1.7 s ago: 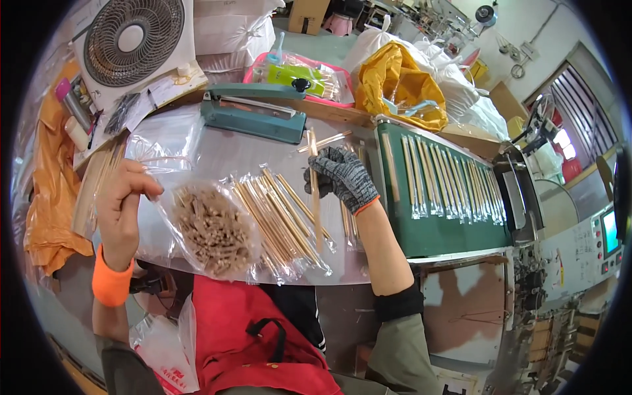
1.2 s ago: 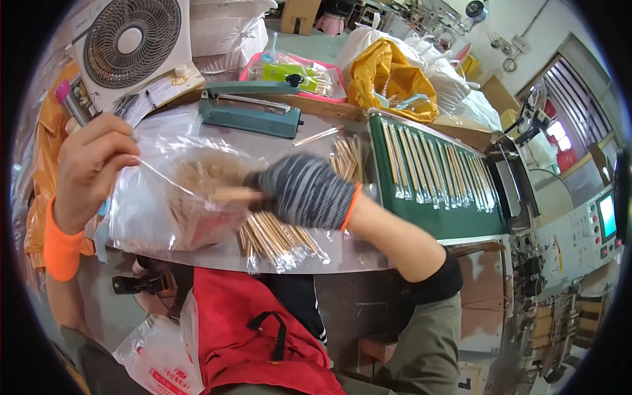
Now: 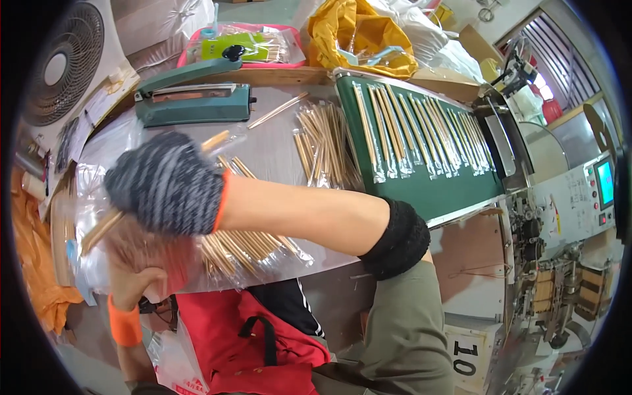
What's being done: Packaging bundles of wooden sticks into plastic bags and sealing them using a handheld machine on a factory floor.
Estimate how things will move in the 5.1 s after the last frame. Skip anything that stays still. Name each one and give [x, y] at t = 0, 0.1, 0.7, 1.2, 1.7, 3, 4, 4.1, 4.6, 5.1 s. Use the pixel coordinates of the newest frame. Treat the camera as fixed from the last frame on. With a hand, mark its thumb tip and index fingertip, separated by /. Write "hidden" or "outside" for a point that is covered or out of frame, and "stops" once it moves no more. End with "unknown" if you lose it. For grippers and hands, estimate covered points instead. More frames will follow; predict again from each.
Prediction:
clear bag filled with wooden sticks: [153, 252] [157, 263] [173, 167] [179, 158] [132, 231] [174, 202] stops
small bunch of wrapped chopsticks: [148, 193] [141, 175] [187, 29] [235, 68] [274, 232] [252, 291] [285, 268] [277, 275] [245, 296] [232, 328]
left hand: [133, 257]/[112, 223] [141, 247]/[123, 217] [168, 129]/[178, 131] [174, 117]/[184, 124] [100, 212]/[113, 204] [245, 302]/[256, 304] [210, 324]/[219, 327] [193, 308]/[203, 309] [243, 301]/[245, 297] [219, 272]/[217, 268]
right hand: [138, 207]/[138, 191] [128, 187]/[132, 178] [195, 45]/[200, 33] [230, 78]/[234, 61] [280, 238]/[276, 225] [254, 334]/[249, 325] [305, 211]/[299, 215] [293, 219]/[287, 223] [250, 255]/[244, 255] [231, 316]/[235, 315]

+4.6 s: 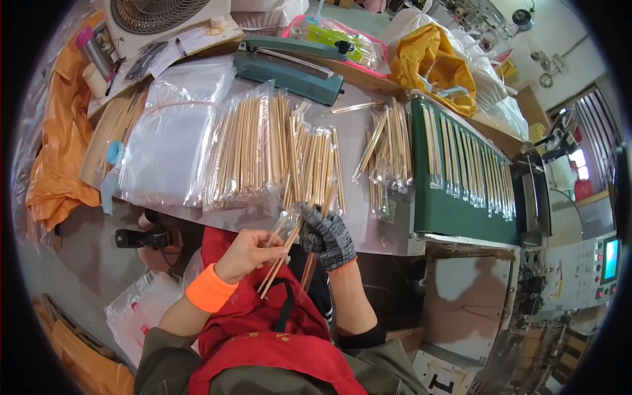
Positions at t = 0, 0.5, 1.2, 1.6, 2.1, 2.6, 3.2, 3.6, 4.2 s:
small bunch of wrapped chopsticks: [288, 247] [263, 273] [265, 238] [300, 267] [428, 281] [498, 366] hidden hidden hidden
left hand: [286, 250]/[286, 249] [280, 212]/[277, 209] [258, 188]/[255, 195] [300, 267]/[299, 269] [310, 264]/[310, 265] [357, 274]/[357, 277] [402, 276]/[413, 256] [267, 249]/[263, 222] [201, 353]/[182, 340]
right hand: [309, 210]/[301, 210] [263, 263]/[265, 265] [271, 272]/[271, 271] [333, 234]/[323, 226] [470, 270]/[465, 269] [504, 347]/[507, 341] [372, 280]/[376, 259] [464, 61]/[487, 50] [262, 108]/[271, 99]

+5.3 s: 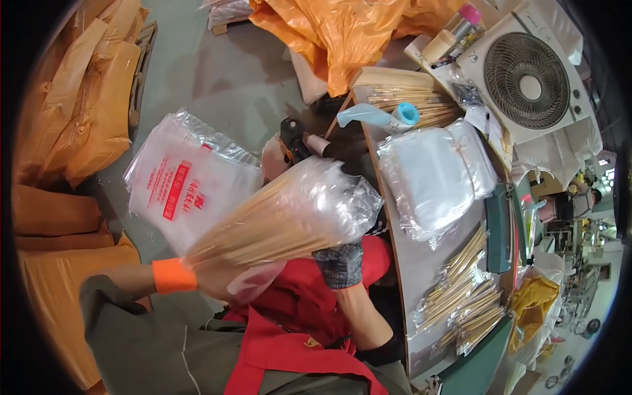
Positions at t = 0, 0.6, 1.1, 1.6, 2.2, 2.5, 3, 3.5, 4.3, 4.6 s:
clear bag filled with wooden sticks: [281, 217] [242, 239] hidden hidden hidden hidden hidden hidden hidden hidden
bundle of wrapped wooden sticks: [452, 281] [452, 281] [452, 281] [452, 281] [452, 281] [452, 281] [451, 270] [451, 270] [460, 266] [456, 269]
large plastic bag with red print: [247, 276] [235, 260] [316, 244] stops
chopstick pair in long clear wrapper: [486, 274] [486, 274] [486, 274] [486, 274] [486, 274] [486, 274] [486, 274] [486, 280] [527, 312] [477, 295]
left hand: [272, 294]/[285, 267] [203, 325]/[199, 318] [381, 161]/[382, 158] [387, 73]/[391, 67] [419, 87]/[422, 82] [438, 82]/[451, 81] [473, 243]/[484, 239] [502, 278]/[499, 273] [552, 306]/[552, 301] [479, 301]/[477, 294]
right hand: [321, 238]/[328, 218] [250, 255]/[250, 251] [475, 317]/[484, 325] [468, 290]/[479, 296] [495, 290]/[500, 295] [482, 302]/[477, 312] [445, 280]/[459, 295] [447, 281]/[460, 290] [447, 282]/[461, 285] [446, 283]/[457, 285]

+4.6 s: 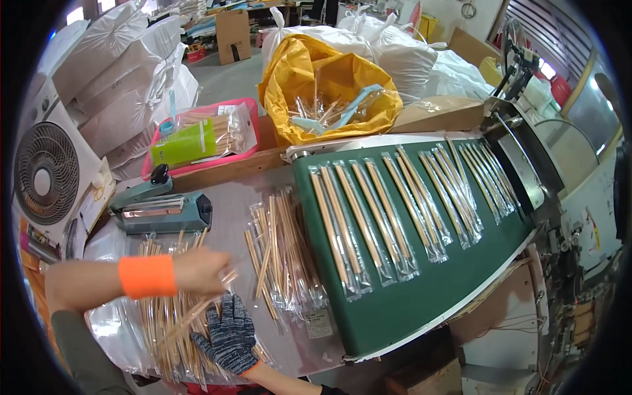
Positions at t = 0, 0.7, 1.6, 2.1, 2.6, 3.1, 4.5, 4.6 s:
bundle of wrapped wooden sticks: [183, 316] [176, 322] [185, 338] [167, 298] outside outside outside outside
clear plastic bag: hidden hidden hidden hidden hidden hidden [159, 351] [174, 373]
left hand: [223, 283]/[221, 275] [189, 310]/[191, 285] [172, 327]/[157, 299] [161, 284]/[157, 267] outside/[206, 384] outside/[221, 378] [186, 381]/[184, 380] outside
right hand: [199, 332]/[214, 300] [205, 339]/[220, 300] [185, 318]/[192, 305] [164, 280]/[172, 266] outside/[238, 364] [206, 387]/[193, 355] [192, 381]/[185, 360] [202, 390]/[192, 365]

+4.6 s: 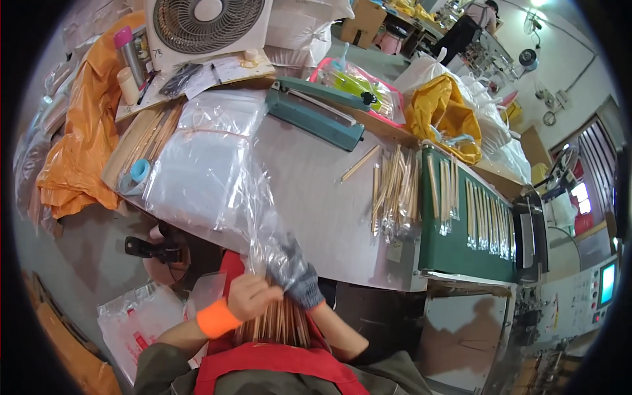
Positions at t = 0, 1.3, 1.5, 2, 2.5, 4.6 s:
bundle of wrapped wooden sticks: [275, 316] [309, 182] [342, 206] [319, 195] [309, 191] [199, 260]
clear plastic bag: [269, 242] [297, 195] [342, 200] [316, 187] [315, 177] [202, 251]
large plastic bag with red print: [205, 294] hidden hidden hidden hidden [177, 340]
left hand: [277, 292]/[277, 292] [224, 127]/[240, 131] [288, 179]/[294, 169] [296, 178]/[285, 141] [312, 161]/[314, 161] [193, 328]/[184, 315]
right hand: [273, 273]/[286, 243] [370, 194]/[381, 168] [395, 237]/[387, 220] [342, 188]/[340, 174] [375, 90]/[385, 84] [240, 246]/[229, 231]

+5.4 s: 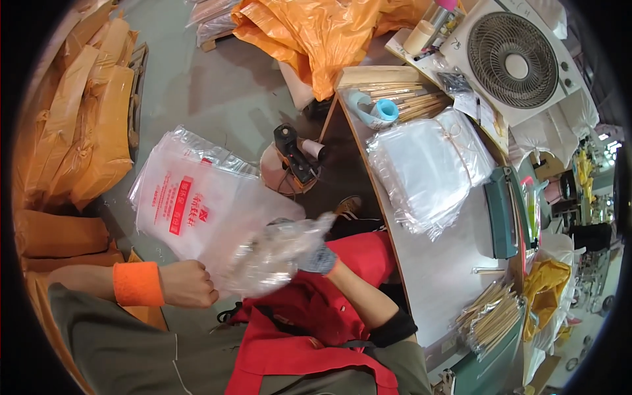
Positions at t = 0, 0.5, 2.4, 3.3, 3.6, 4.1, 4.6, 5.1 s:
bundle of wrapped wooden sticks: [489, 316] [489, 316] [465, 287] [395, 331] [391, 322] [394, 322] [385, 319] [378, 313]
clear plastic bag: hidden hidden hidden hidden hidden [428, 240] [417, 299] [384, 301]
large plastic bag with red print: [252, 247] [272, 248] hidden [325, 258] stops
left hand: [202, 299]/[202, 295] [233, 307]/[240, 304] [458, 289]/[455, 283] [404, 324]/[414, 281] [407, 198]/[409, 189] [417, 248]/[413, 254] [348, 287]/[355, 286] [316, 294]/[321, 296]
right hand: [277, 252]/[267, 230] [348, 260]/[344, 247] [443, 276]/[451, 277] [416, 300]/[425, 280] [425, 303]/[424, 291] [417, 286]/[415, 270] [354, 350]/[370, 338] [354, 325]/[352, 323]

